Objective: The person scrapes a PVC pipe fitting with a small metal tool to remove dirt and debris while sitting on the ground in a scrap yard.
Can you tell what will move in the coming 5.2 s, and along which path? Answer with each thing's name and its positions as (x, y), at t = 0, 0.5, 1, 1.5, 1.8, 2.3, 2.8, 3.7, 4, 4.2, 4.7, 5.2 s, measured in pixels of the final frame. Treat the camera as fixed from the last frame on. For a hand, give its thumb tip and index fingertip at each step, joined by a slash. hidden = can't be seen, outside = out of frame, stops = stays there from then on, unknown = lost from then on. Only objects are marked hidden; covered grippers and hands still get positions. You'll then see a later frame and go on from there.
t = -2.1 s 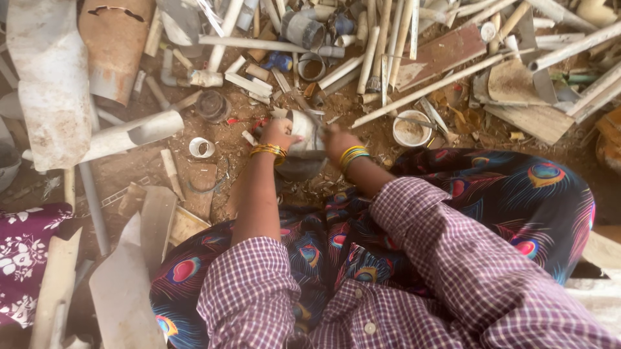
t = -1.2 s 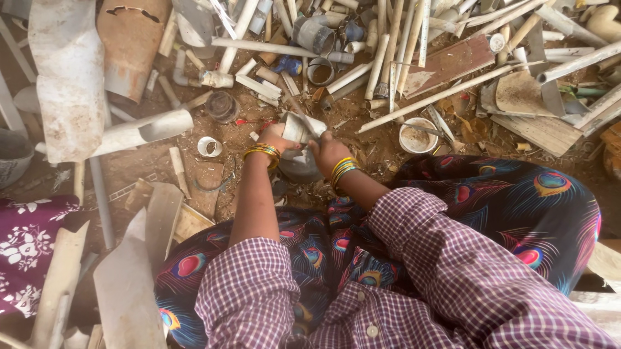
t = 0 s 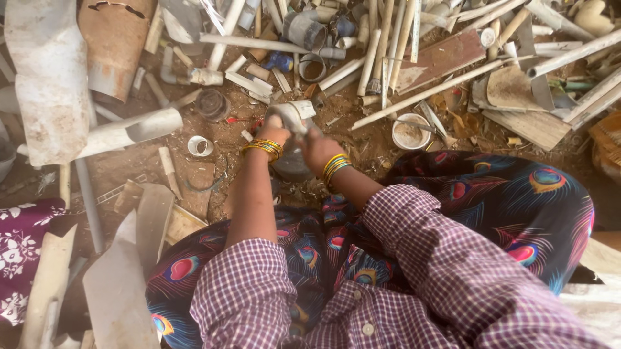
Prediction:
white and grey PVC pipe fitting: (291, 116) (293, 115) (289, 129) (286, 134) (287, 127) (288, 128) (285, 123) (286, 126) (285, 128) (285, 127) (288, 125) (289, 123)
small metal scraping knife: (292, 127) (285, 122) (311, 134) (288, 136) (282, 134) (284, 137) (276, 123) (285, 130) (290, 130) (286, 131) (281, 126) (283, 126)
left hand: (292, 130)/(291, 124) (293, 135)/(291, 130) (292, 150)/(301, 140) (299, 155)/(288, 139) (290, 145)/(285, 143) (289, 145)/(290, 139) (283, 141)/(277, 136) (289, 139)/(289, 138) (290, 141)/(287, 140) (286, 141)/(282, 140) (287, 140)/(285, 134) (289, 142)/(289, 140)
right hand: (301, 138)/(314, 137) (300, 137)/(312, 134) (309, 139)/(321, 142) (302, 150)/(312, 149) (298, 148)/(308, 148) (299, 149)/(309, 150) (293, 153)/(303, 152) (302, 148)/(309, 152) (303, 148)/(310, 153) (301, 148)/(309, 153) (297, 146)/(303, 153) (300, 143)/(309, 151)

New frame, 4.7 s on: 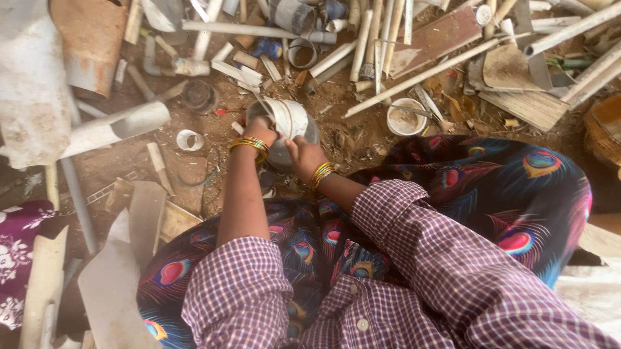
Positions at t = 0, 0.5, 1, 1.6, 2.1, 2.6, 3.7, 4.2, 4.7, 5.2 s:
small metal scraping knife: (273, 118) (275, 118) (288, 127) (274, 121) (295, 128) (277, 125) (289, 126) (275, 128) (286, 121) (281, 125)

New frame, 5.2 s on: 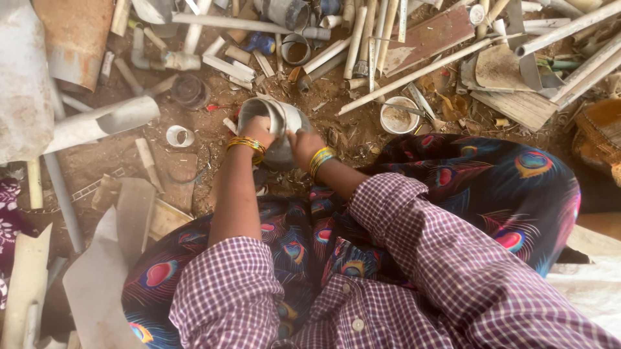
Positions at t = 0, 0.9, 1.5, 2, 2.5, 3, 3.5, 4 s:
small metal scraping knife: (281, 119) (289, 122) (285, 127) (278, 131) (285, 112) (285, 122) (282, 126) (295, 123)
left hand: (277, 132)/(275, 129) (272, 124)/(272, 121) (270, 119)/(270, 115) (269, 121)/(269, 118) (274, 126)/(270, 121) (283, 141)/(282, 134) (277, 134)/(280, 133) (280, 141)/(283, 136)

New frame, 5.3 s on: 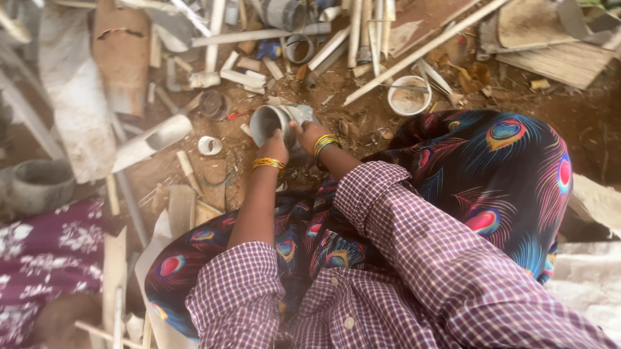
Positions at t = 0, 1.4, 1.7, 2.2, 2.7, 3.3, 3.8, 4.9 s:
white and grey PVC pipe fitting: (278, 123) (278, 130) (276, 137) (284, 137) (285, 134) (284, 135) (284, 135) (280, 132)
small metal scraping knife: (288, 116) (309, 137) (307, 140) (301, 150) (305, 148) (309, 144) (311, 146) (296, 144)
left hand: (283, 143)/(279, 136) (289, 138)/(283, 133) (284, 136)/(284, 134) (292, 144)/(281, 135) (296, 142)/(293, 138) (291, 142)/(288, 138) (292, 144)/(287, 138) (286, 141)/(282, 137)
right hand: (294, 122)/(305, 129) (315, 156)/(314, 143) (312, 158)/(316, 143) (297, 154)/(305, 148) (305, 157)/(309, 148) (308, 156)/(312, 149) (304, 158)/(309, 150) (301, 157)/(306, 150)

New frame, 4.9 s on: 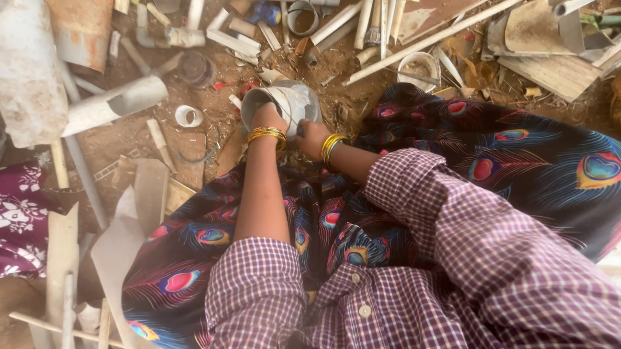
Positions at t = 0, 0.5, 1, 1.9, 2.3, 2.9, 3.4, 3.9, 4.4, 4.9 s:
small metal scraping knife: (294, 122) (305, 118) (304, 122) (299, 114) (295, 115) (295, 97) (298, 97) (298, 107) (290, 125) (289, 105)
left hand: (282, 117)/(277, 112) (284, 119)/(278, 113) (284, 118)/(279, 113) (279, 120)/(276, 113) (286, 121)/(283, 113) (292, 113)/(285, 106) (297, 114)/(292, 107) (287, 116)/(280, 108) (276, 118)/(276, 111) (281, 107)/(280, 98)
right hand: (298, 136)/(304, 129) (301, 132)/(307, 126) (300, 135)/(306, 128) (304, 130)/(308, 124) (296, 138)/(303, 131) (306, 132)/(310, 130) (311, 131)/(315, 129) (299, 129)/(304, 127) (288, 135)/(294, 129) (290, 116)/(298, 118)

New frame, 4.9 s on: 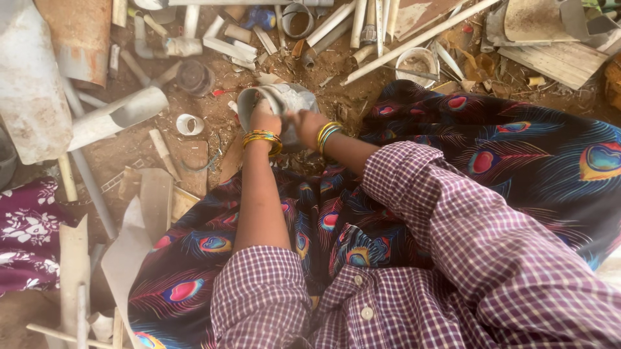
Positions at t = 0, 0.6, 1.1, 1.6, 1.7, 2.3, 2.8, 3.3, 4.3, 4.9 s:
white and grey PVC pipe fitting: (273, 106) (273, 105) (266, 103) (268, 109) (266, 111) (265, 112) (263, 120) (260, 116) (266, 112) (279, 99)
small metal scraping knife: (284, 109) (285, 107) (274, 105) (275, 108) (285, 105) (277, 110) (275, 107) (266, 96) (285, 107) (260, 107)

